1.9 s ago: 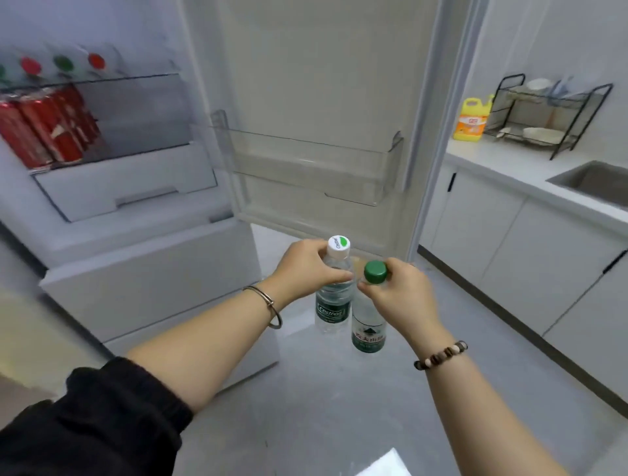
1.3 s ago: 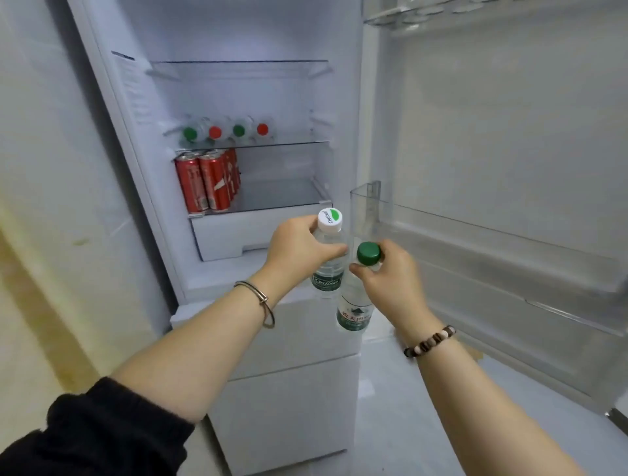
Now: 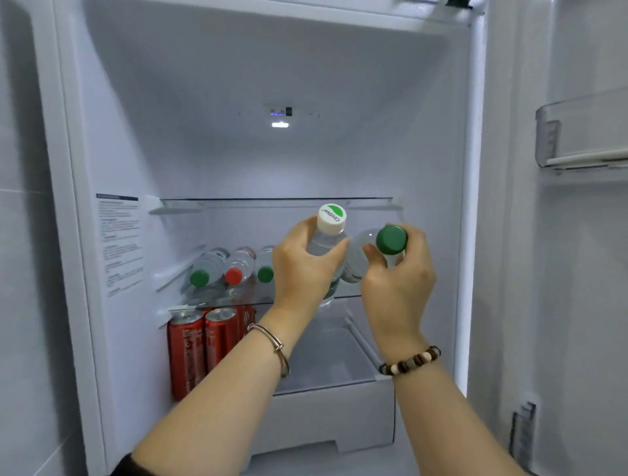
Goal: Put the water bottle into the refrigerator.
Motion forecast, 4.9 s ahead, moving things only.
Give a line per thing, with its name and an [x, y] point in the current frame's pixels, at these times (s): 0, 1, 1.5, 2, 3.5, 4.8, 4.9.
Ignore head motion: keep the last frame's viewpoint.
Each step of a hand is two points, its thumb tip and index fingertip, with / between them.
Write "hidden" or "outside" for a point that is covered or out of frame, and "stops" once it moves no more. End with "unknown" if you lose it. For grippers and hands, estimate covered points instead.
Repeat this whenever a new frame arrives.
white-capped water bottle: [328, 253] [327, 266] [325, 268] [315, 255] [305, 253] hidden hidden
green-capped water bottle: [367, 253] [358, 271] [357, 271] [345, 266] [340, 261] hidden hidden
left hand: [348, 238]/[331, 217] [342, 290]/[344, 265] [346, 283]/[345, 259] [333, 269]/[327, 260] [325, 266]/[327, 261] unknown
right hand: [366, 245]/[383, 233] [364, 286]/[376, 270] [365, 281]/[374, 266] [356, 278]/[363, 262] [352, 276]/[354, 271] unknown

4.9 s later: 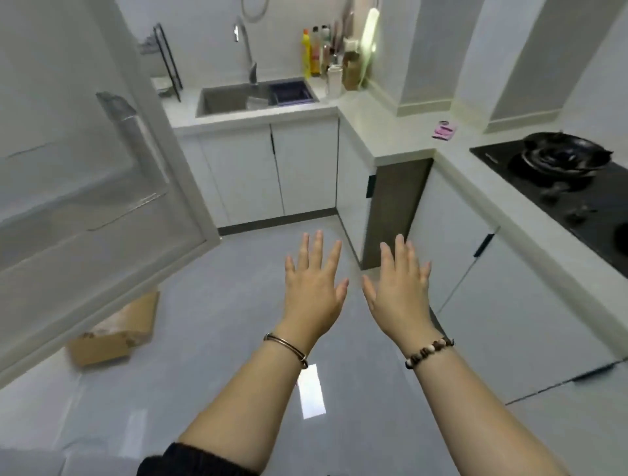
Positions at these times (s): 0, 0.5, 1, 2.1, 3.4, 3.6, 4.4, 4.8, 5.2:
red-capped water bottle: hidden outside outside outside outside outside outside outside [444, 172]
red-capped water bottle: hidden outside outside outside outside outside outside outside [469, 167]
left hand: [346, 275]/[337, 235] [556, 274]/[559, 231] outside outside outside outside outside outside [454, 150]/[458, 132]
right hand: [365, 272]/[387, 239] [577, 294]/[620, 280] outside outside outside outside outside outside [499, 136]/[489, 130]

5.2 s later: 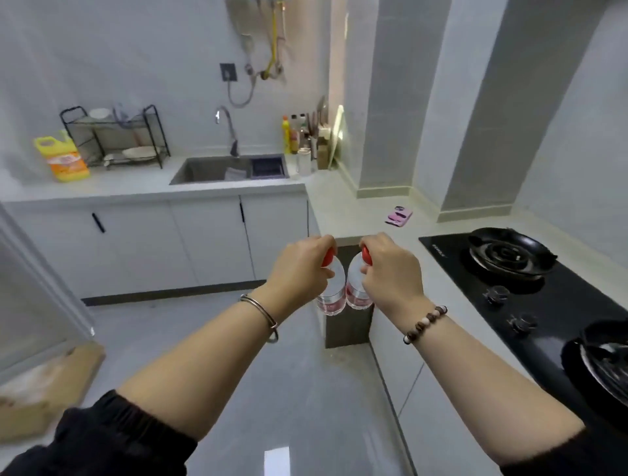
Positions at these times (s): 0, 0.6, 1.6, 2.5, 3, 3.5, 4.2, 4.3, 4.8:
red-capped water bottle: [332, 286] [175, 352] hidden hidden hidden hidden hidden hidden hidden
red-capped water bottle: [359, 282] [200, 331] hidden hidden hidden hidden hidden hidden hidden
left hand: [330, 268]/[334, 250] [159, 337]/[151, 323] unknown
right hand: [371, 260]/[364, 252] [197, 310]/[184, 306] unknown

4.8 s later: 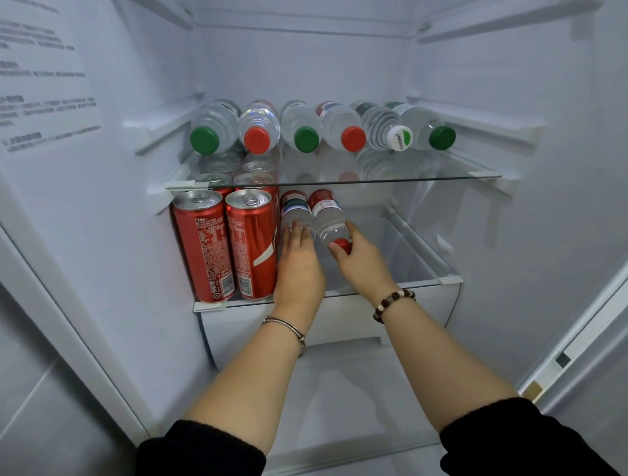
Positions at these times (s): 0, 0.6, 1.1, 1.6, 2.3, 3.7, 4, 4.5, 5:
left hand: [305, 252]/[301, 219] [362, 308]/[369, 283] outside/[544, 473] unknown
right hand: [331, 241]/[348, 218] [397, 308]/[407, 286] outside unknown

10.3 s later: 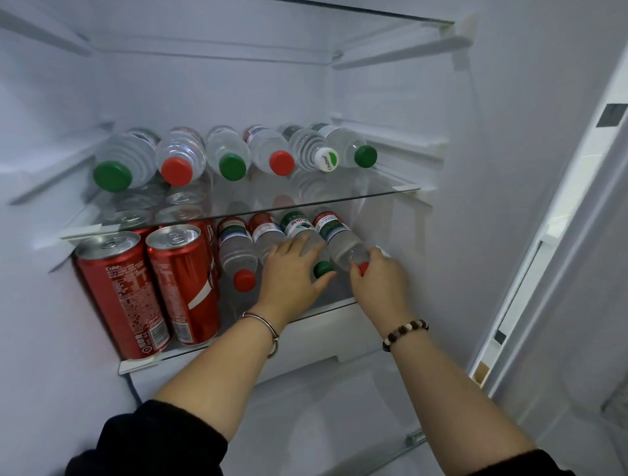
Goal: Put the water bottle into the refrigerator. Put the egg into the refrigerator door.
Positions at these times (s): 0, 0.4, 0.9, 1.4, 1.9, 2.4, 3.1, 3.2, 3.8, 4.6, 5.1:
left hand: [331, 272]/[320, 242] [331, 271]/[316, 237] [326, 267]/[314, 238] [324, 268]/[309, 241] [342, 287]/[340, 269] outside unknown
right hand: [353, 257]/[364, 255] [352, 245]/[359, 254] [352, 248]/[353, 234] [348, 247]/[352, 233] [369, 279]/[377, 262] outside unknown

